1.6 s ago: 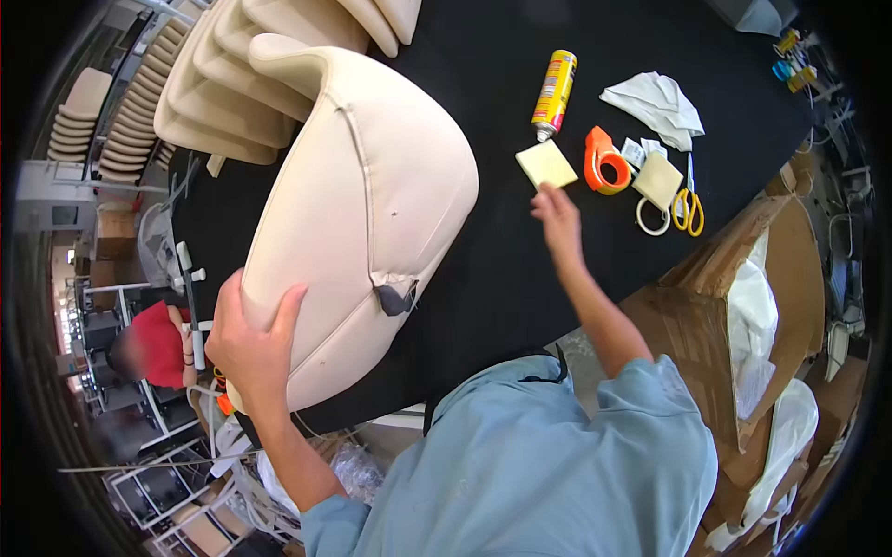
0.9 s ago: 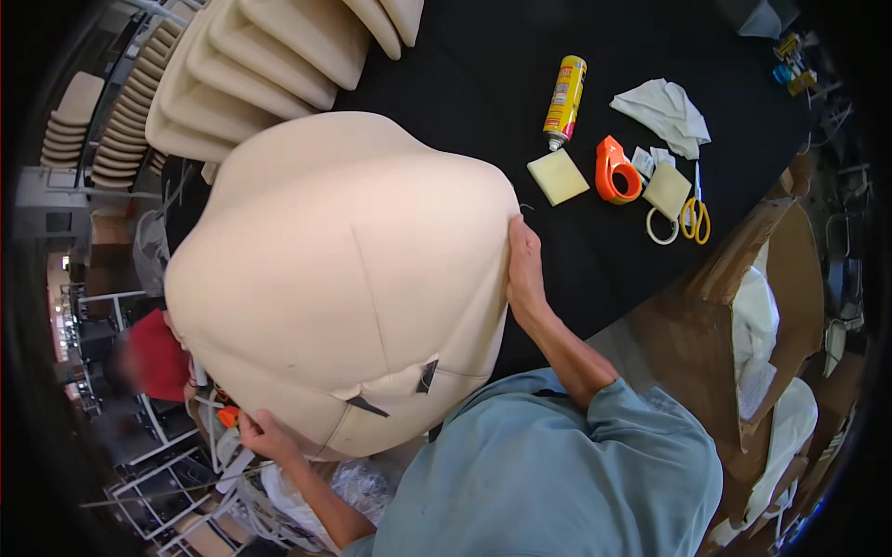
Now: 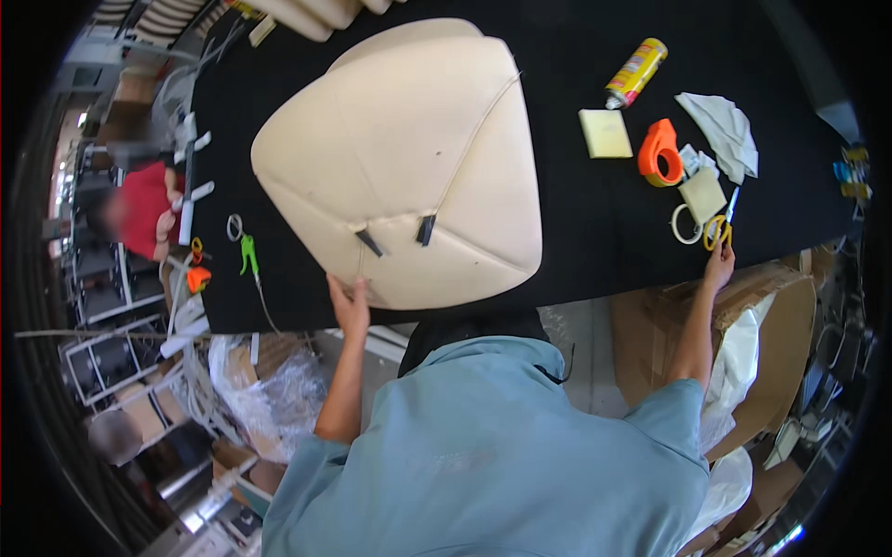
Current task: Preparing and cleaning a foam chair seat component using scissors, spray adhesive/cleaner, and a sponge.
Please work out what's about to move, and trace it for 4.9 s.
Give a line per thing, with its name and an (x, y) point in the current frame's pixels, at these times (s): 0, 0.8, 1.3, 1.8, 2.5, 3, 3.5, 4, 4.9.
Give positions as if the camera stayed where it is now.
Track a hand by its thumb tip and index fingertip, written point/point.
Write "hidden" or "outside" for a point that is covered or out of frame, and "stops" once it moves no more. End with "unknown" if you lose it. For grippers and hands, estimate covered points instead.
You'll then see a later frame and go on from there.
large yellow-handled scissors: (722, 224) (718, 255) (574, 321) (557, 289) (528, 231) (503, 215) (504, 206) (513, 209) (475, 226)
left hand: (358, 277)/(330, 271) (460, 323)/(426, 293) (443, 257)/(414, 239) (442, 223)/(430, 225) (440, 220)/(449, 226) (444, 220)/(451, 225) (447, 220)/(455, 225) (445, 232)/(454, 238) (380, 220)/(383, 230)
right hand: (717, 236)/(726, 242) (693, 261)/(701, 247) (577, 319)/(569, 302) (557, 300)/(549, 281) (539, 236)/(549, 247) (514, 217)/(538, 229) (513, 208)/(540, 220) (521, 219)/(547, 221) (488, 233)/(506, 241)

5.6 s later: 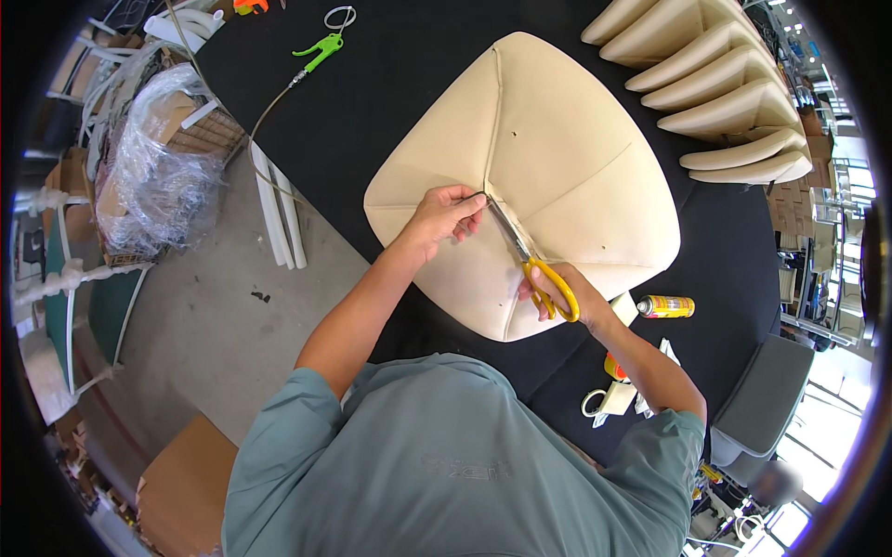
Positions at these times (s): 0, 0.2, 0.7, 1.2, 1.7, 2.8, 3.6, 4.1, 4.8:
large yellow-handled scissors: (532, 265) (528, 252) (509, 287) (511, 366) (569, 407) (624, 424) stops
left hand: (484, 196)/(479, 208) (486, 198)/(480, 211) (440, 238)/(432, 249) (425, 260)/(421, 214) (448, 267)/(462, 220) (407, 276)/(398, 240) (480, 214)/(478, 205) (490, 225)/(485, 221) (497, 228)/(493, 226)
right hand: (531, 265)/(525, 295) (526, 254)/(522, 287) (506, 304)/(513, 307) (486, 378)/(504, 364) (545, 398)/(551, 403) (591, 396)/(590, 401) (604, 359)/(605, 343) (535, 261)/(545, 245) (529, 245)/(536, 232)

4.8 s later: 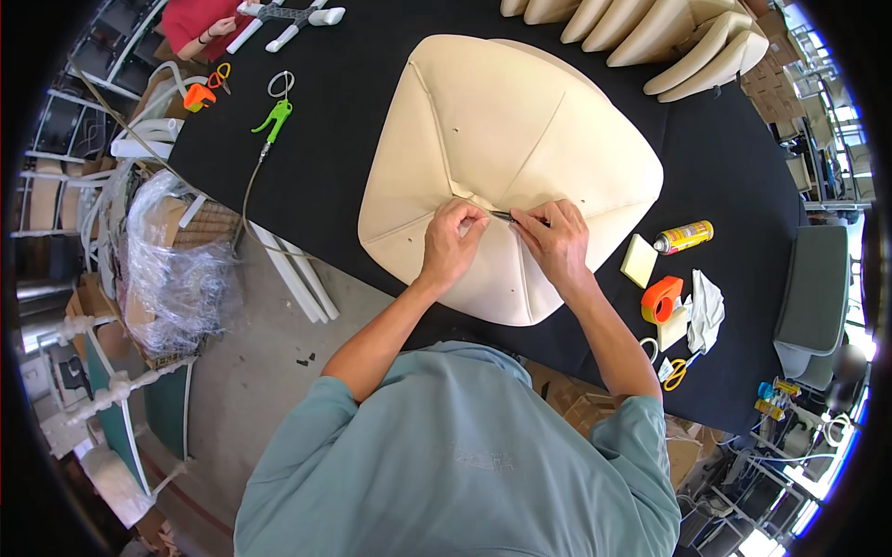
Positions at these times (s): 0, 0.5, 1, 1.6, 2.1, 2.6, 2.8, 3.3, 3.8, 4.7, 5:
small black thread snips: (507, 217) (514, 238) (517, 224) (492, 202) (487, 199) (484, 198) (486, 201) (482, 204) (462, 198) (499, 323) (542, 330)
left hand: (483, 221)/(479, 220) (426, 269)/(417, 270) (471, 205)/(466, 194) (459, 200)/(455, 199) (460, 199)/(455, 198) unknown
right hand: (517, 226)/(518, 211) (525, 248)/(526, 231) (526, 235)/(527, 214) (504, 214)/(503, 196) (499, 207)/(497, 197) (498, 208)/(496, 196) (500, 211)/(501, 202) (497, 213)/(495, 200) (477, 206)/(476, 193) (495, 328)/(499, 313) (531, 331)/(535, 319)

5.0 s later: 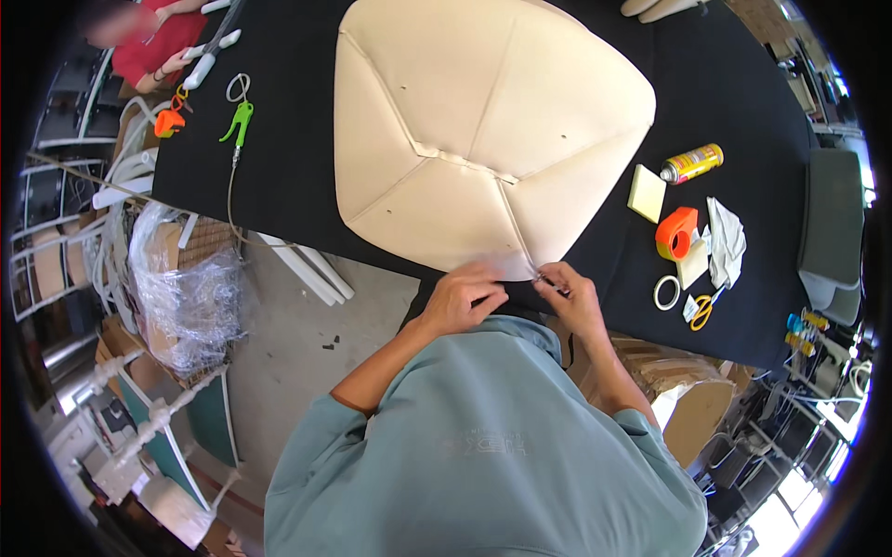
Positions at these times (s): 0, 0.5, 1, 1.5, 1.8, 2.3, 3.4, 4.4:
small black thread snips: (549, 283) (567, 283) (488, 168) (472, 160) (465, 170) (635, 166) (603, 130) (612, 108)
left hand: (493, 286)/(494, 262) (451, 164)/(443, 164) (441, 164)/(439, 166) (442, 166)/(442, 168) (433, 177)/(430, 181) (533, 194)/(522, 191) (613, 104)/(611, 100) (587, 253)/(584, 238)
right hand: (537, 285)/(540, 271) (560, 289)/(563, 277) (504, 177)/(500, 161) (492, 163)/(489, 159) (487, 178)/(482, 172) (623, 156)/(624, 143) (602, 138)/(602, 124) (608, 102)/(620, 89)

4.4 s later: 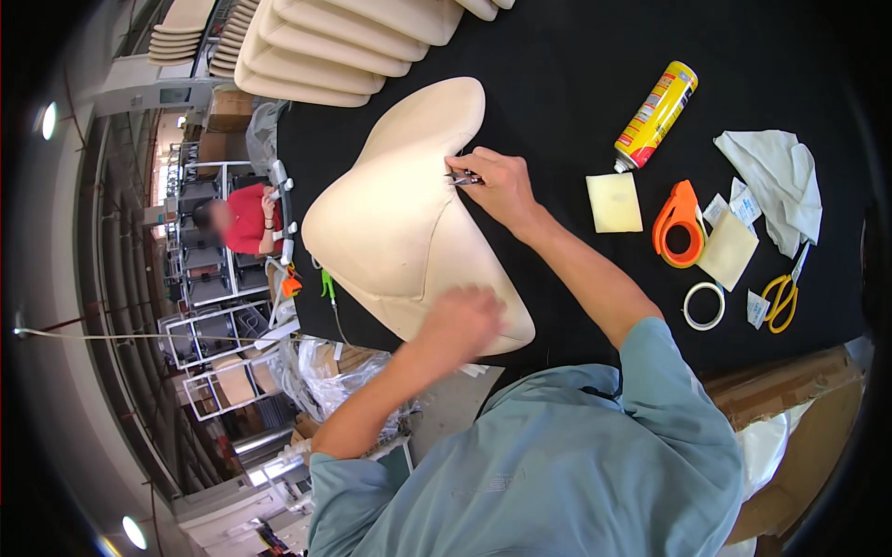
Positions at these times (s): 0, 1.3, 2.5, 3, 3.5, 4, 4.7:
small black thread snips: (464, 178) (462, 183) (501, 204) (534, 277) (556, 331) (546, 348) (523, 323)
left hand: (501, 328)/(494, 315) (440, 158)/(437, 161) (470, 418)/(476, 423) (496, 369)/(492, 365) (468, 368)/(464, 363) (493, 321)/(500, 312) (494, 317)/(497, 314)
right hand: (460, 175)/(453, 159) (460, 191)/(459, 173) (462, 219)/(487, 218) (535, 363)/(539, 356) (545, 327)/(551, 320) (543, 357)/(553, 340) (538, 329)/(534, 321)

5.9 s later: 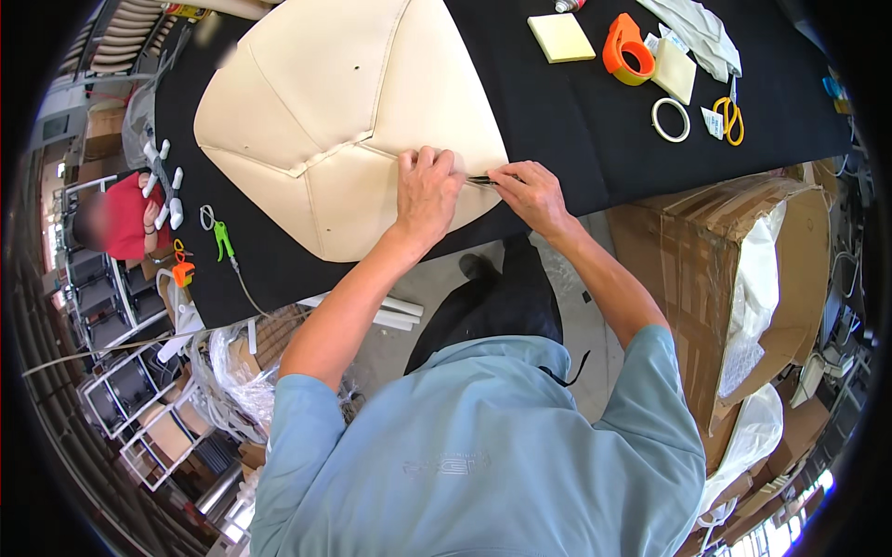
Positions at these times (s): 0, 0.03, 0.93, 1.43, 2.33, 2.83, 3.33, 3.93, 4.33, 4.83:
small black thread snips: (481, 180) (481, 180) (569, 176) (474, 125) (242, 131) (231, 171) (376, 256) (401, 258) (390, 263) (443, 249)
left hand: (454, 182)/(454, 182) (455, 181)/(455, 182) (511, 236)/(500, 234) (260, 174)/(242, 172) (232, 135)/(238, 135) (268, 217)/(282, 211) (341, 255)/(338, 251) (342, 257)/(339, 253) (373, 309)/(369, 306) (350, 217)/(295, 204)
right hand: (500, 184)/(493, 173) (499, 184)/(493, 173) (564, 176)/(561, 165) (466, 131)/(461, 107) (245, 137)/(236, 124) (243, 170)/(228, 165) (376, 267)/(376, 255) (402, 270)/(400, 257) (390, 273)/(388, 257) (440, 258)/(447, 245)

